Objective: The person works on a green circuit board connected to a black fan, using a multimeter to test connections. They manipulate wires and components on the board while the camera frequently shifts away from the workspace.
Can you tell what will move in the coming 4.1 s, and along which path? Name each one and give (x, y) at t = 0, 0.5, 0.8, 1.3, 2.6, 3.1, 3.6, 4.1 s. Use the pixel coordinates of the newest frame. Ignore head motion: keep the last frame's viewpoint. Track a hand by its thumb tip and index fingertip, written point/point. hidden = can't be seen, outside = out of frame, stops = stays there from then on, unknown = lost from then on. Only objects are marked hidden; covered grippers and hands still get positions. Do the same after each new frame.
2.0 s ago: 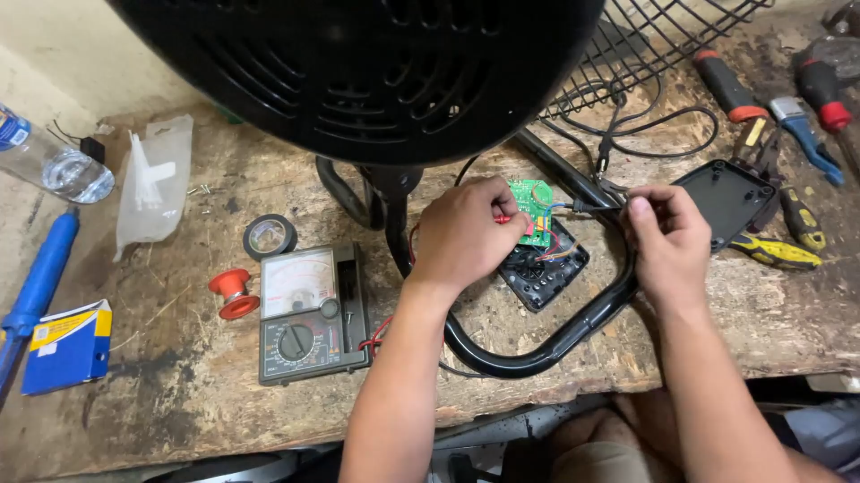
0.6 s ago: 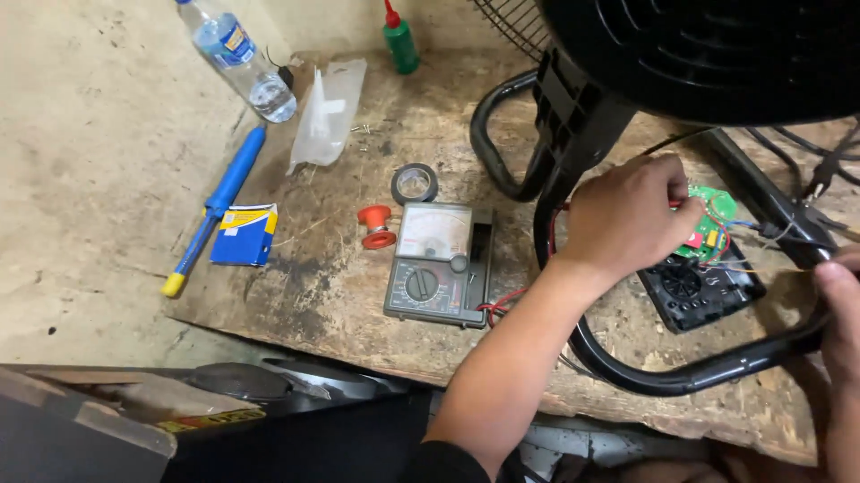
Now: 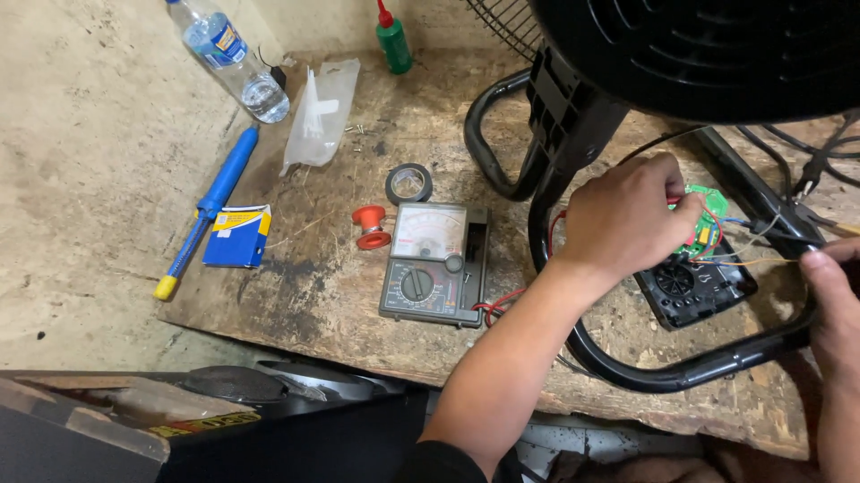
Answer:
green circuit board: (701, 223) (709, 220) (713, 220) (721, 230) (734, 231) (747, 218) (742, 219) (756, 217)
red multimeter probe: (673, 201) (668, 195) hidden hidden (704, 188) (710, 193) (701, 193) (719, 203)
black multimeter probe: (793, 240) (792, 238) (795, 239) (793, 242) (797, 236) (803, 233) (818, 235) (849, 239)
thin yellow wire: (755, 262) (766, 250) (781, 245) (779, 254) (795, 245) (802, 247) (815, 242) (835, 234)
left hand: (689, 195)/(670, 209) (685, 177)/(669, 191) (689, 178)/(667, 191) (743, 191)/(697, 212) (766, 196)/(746, 202) (760, 219)/(758, 194) (746, 211)/(724, 209) (780, 228)/(738, 224)
right hand: (812, 257)/(817, 268) (822, 247)/(832, 256) (830, 249)/(840, 256) (832, 247)/(837, 253) (842, 244)/(844, 246) (840, 241)/(850, 240) outside outside

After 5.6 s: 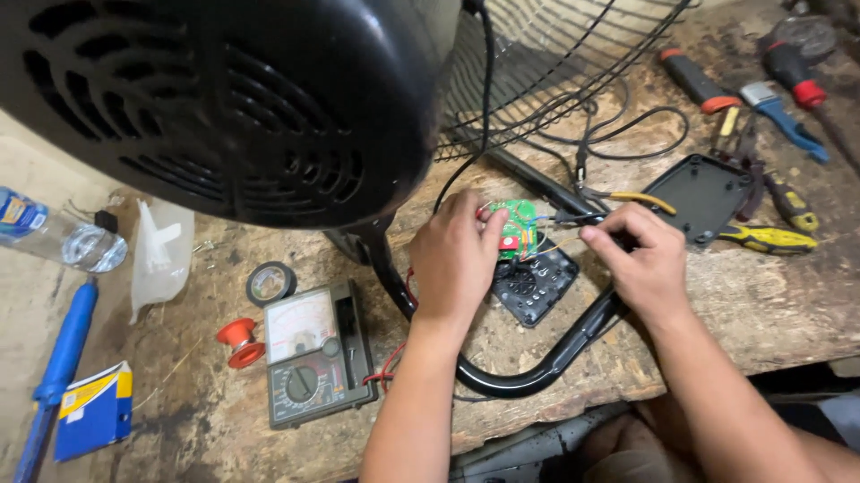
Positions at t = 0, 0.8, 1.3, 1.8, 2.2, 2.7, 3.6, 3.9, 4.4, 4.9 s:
green circuit board: (516, 228) (503, 235) (515, 229) (510, 228) (513, 228) (518, 231) (531, 239) (510, 230) (477, 217) hidden
red multimeter probe: (484, 215) (485, 220) (483, 223) (490, 246) (493, 239) (503, 233) (513, 228) hidden hidden hidden
thin yellow wire: (548, 248) (555, 251) (543, 257) (543, 257) (543, 257) (543, 257) (543, 257) (555, 252) (571, 244) (559, 250)
left hand: (510, 214)/(484, 218) (514, 224)/(495, 223) (497, 222)/(498, 229) (514, 250)/(496, 240) (521, 230)/(510, 231) (530, 218)/(514, 214) (531, 215)/(524, 216) (527, 224)/(528, 230) (525, 228)/(525, 229) (526, 228)/(518, 238)
right hand: (581, 228)/(594, 234) (596, 228)/(602, 244) (583, 226)/(601, 241) (584, 224)/(602, 240) (583, 224)/(602, 240) (582, 225)/(600, 240) (584, 224)/(600, 239) (594, 224)/(608, 238) (605, 218)/(612, 224) (600, 221)/(612, 223)

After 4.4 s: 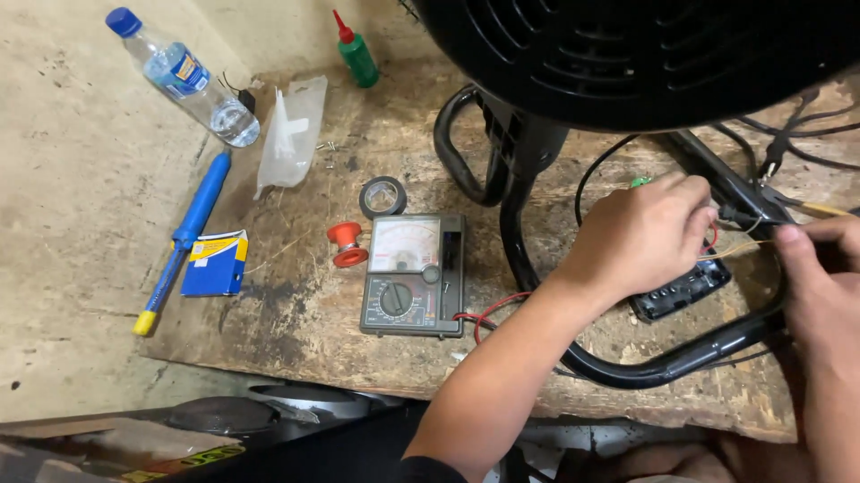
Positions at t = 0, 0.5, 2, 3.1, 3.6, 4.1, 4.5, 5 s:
green circuit board: (645, 184) hidden (702, 212) (702, 212) (700, 214) (692, 236) (697, 219) (696, 217)
black multimeter probe: (763, 223) (760, 221) (770, 221) (769, 221) (766, 225) (782, 226) stops
thin yellow wire: (742, 246) (731, 247) (749, 244) (720, 254) (742, 249) (765, 245) (765, 242) (778, 250)
left hand: (707, 211)/(700, 212) (710, 210)/(693, 220) (703, 207)/(687, 208) (699, 211)/(686, 213) (695, 204)/(680, 211) (688, 207)/(679, 214) (691, 205)/(684, 209) (698, 215)/(687, 221)
right hand: (787, 228)/(793, 237) (786, 229)/(804, 235) (780, 235)/(795, 226) (782, 229)/(794, 220) (791, 233)/(796, 230) (817, 234)/(817, 235) (804, 237)/(816, 232) (831, 227)/(825, 226)

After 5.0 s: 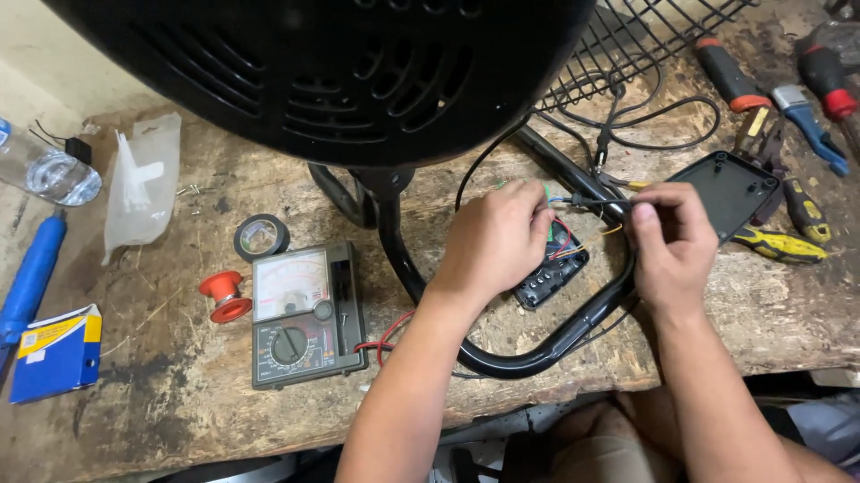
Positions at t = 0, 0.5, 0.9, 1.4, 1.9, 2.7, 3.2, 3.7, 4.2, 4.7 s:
green circuit board: (544, 212) (521, 189) (518, 189) (501, 196) stops
black multimeter probe: (610, 203) (598, 205) stops
thin yellow wire: (605, 232) (582, 250) (583, 252) (585, 251) (589, 247) (589, 248) (578, 257) stops
right hand: (643, 203)/(640, 203) (607, 216)/(611, 213) (608, 217)/(612, 210) (610, 215)/(618, 215) (612, 219)/(633, 216) (613, 215)/(624, 219) (608, 217)/(626, 227) (604, 219)/(625, 231) (601, 220)/(621, 230) (609, 217)/(622, 220)

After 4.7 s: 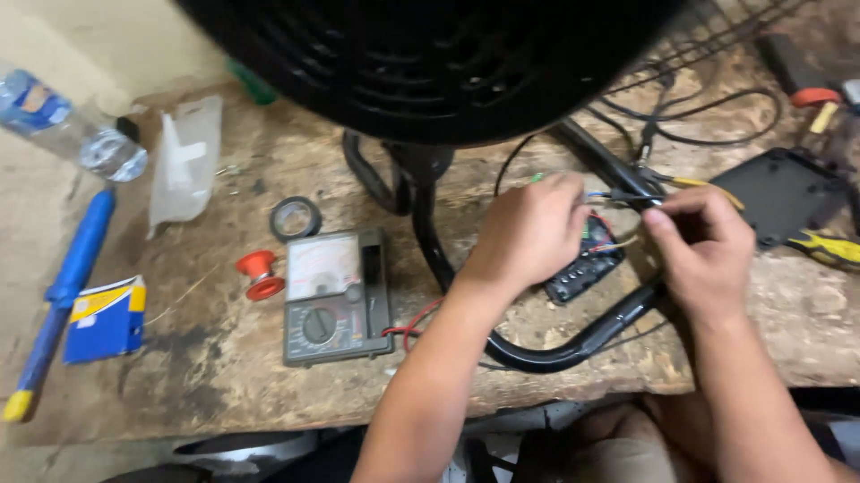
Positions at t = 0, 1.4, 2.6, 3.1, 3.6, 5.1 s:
green circuit board: (540, 180) (581, 207) (579, 206) (580, 214) (566, 206) (558, 203)
black multimeter probe: (640, 199) (644, 199) (648, 197) (646, 197) (649, 197) (660, 200)
thin yellow wire: (618, 244) (640, 231) (638, 230) (640, 229) (641, 228) (641, 221)
left hand: (582, 207)/(577, 208) (579, 206)/(567, 209) (580, 193)/(577, 186) (588, 191)/(594, 186) (579, 195)/(588, 190) (592, 192)/(581, 191)
right hand: (652, 209)/(666, 212) (685, 209)/(683, 198) (698, 203)/(683, 199) (698, 201)/(680, 198) (705, 201)/(677, 202) (700, 203)/(688, 198)

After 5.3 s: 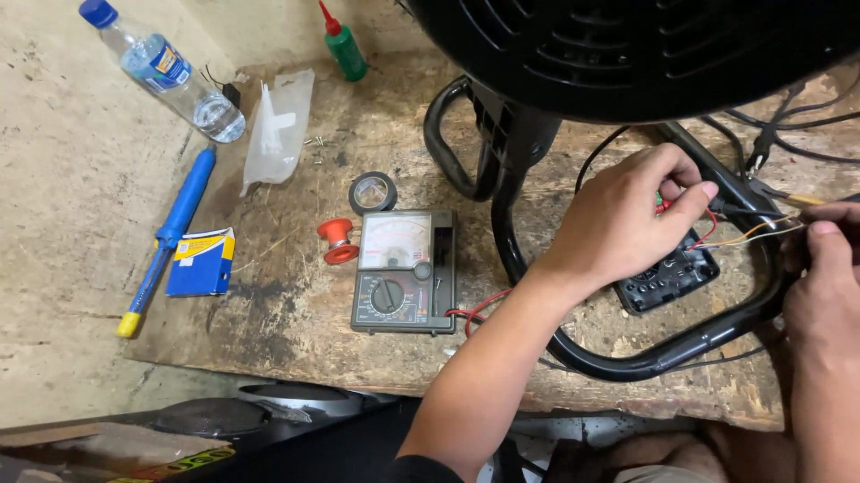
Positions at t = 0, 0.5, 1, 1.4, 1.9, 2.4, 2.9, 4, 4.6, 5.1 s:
green circuit board: (662, 203) (668, 203) (673, 211) hidden hidden hidden (680, 239) (669, 231) (677, 221) (678, 213)
black multimeter probe: (773, 215) (760, 214) (756, 211) (742, 210) (748, 209) (752, 213) (741, 212) (759, 216) (756, 216) (753, 212)
thin yellow wire: (747, 236) (751, 227) (742, 242) (726, 249) (726, 255) (742, 249) (719, 255) (743, 245) (737, 244) (746, 237)
left hand: (711, 195)/(691, 193) (706, 193)/(681, 195) (708, 211)/(698, 213) (707, 217)/(695, 220) (697, 214)/(685, 215) (694, 213)/(678, 218) (682, 209)/(685, 208) (665, 213)/(664, 214) (664, 211)/(660, 209) (661, 206)/(658, 209)
right hand: (823, 230)/(807, 217) (816, 214)/(826, 215) (807, 223)/(796, 214) (760, 231)/(761, 226) (769, 227)/(779, 232) (805, 219)/(797, 222) (768, 222)/(776, 229) (796, 223)/(809, 219) (811, 234)/(811, 220) (806, 221)/(797, 211)

